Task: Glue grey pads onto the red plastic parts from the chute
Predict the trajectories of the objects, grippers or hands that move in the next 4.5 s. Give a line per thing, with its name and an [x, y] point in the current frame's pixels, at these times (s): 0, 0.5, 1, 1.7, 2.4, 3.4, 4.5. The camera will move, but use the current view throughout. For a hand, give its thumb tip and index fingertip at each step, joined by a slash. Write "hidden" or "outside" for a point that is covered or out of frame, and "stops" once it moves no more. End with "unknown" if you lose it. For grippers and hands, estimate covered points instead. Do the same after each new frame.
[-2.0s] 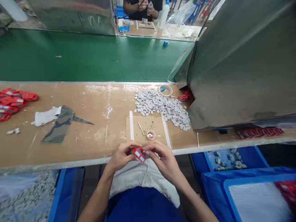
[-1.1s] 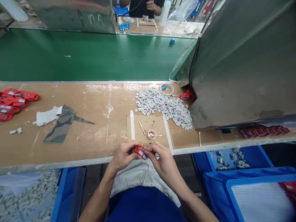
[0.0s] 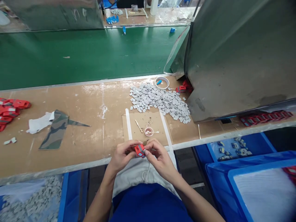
red plastic part with grey pads: [140, 150] [139, 148] [138, 150] [150, 173] [170, 210] [173, 157] [173, 161]
left hand: [139, 152]/[141, 144] [142, 154]/[142, 144] [141, 155]/[142, 145] [147, 184]/[141, 171] [161, 211]/[168, 220] [175, 168]/[178, 147] [180, 174]/[182, 154]
right hand: [144, 150]/[143, 153] [144, 150]/[146, 155] [143, 152]/[146, 159] [152, 184]/[150, 166] outside/[170, 210] [178, 159]/[178, 161] [178, 162]/[178, 165]

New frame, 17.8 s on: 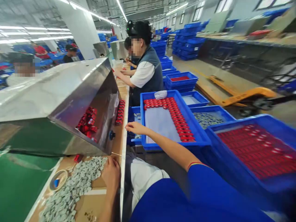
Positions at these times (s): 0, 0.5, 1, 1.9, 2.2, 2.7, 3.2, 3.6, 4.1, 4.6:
bunch of red plastic parts: hidden hidden hidden [183, 122] [183, 122] [182, 124] [180, 123] [176, 123] [177, 124] [174, 120]
left hand: [113, 161]/[114, 161] [115, 159]/[114, 159] [152, 133]/[152, 130] unknown
right hand: [126, 129]/[126, 131] [184, 133]/[187, 130] [180, 135]/[188, 130] [186, 134]/[189, 132] [186, 134]/[189, 131] [186, 134]/[189, 133] [184, 136]/[187, 136] [180, 138]/[183, 139] [179, 137]/[182, 137] [176, 132]/[181, 127]

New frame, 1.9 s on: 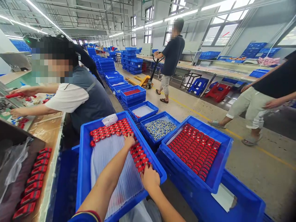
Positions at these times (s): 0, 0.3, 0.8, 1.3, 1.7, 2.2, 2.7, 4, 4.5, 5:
bunch of red plastic parts: [138, 155] [139, 155] [138, 159] [136, 158] [133, 155] [135, 156] [130, 153] [121, 160] [115, 166] [116, 165]
right hand: [144, 172]/[147, 166] [144, 173]/[146, 165] [144, 173]/[147, 167] [142, 176]/[146, 173] [140, 179]/[144, 176] [139, 177]/[143, 174] [135, 170]/[139, 159] [126, 165]/[124, 157] [119, 166]/[116, 163] [118, 168]/[114, 159]

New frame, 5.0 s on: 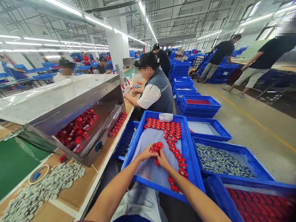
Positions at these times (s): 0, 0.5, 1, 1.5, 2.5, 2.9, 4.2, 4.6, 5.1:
bunch of red plastic parts: [157, 149] [146, 137] hidden hidden hidden hidden hidden hidden hidden
bunch of red plastic parts: hidden hidden hidden [170, 145] [178, 153] [178, 152] [169, 154] [165, 148] [125, 109]
left hand: [159, 156]/[157, 145] [147, 133]/[147, 132] unknown
right hand: [156, 152]/[156, 144] [146, 136]/[145, 133] unknown

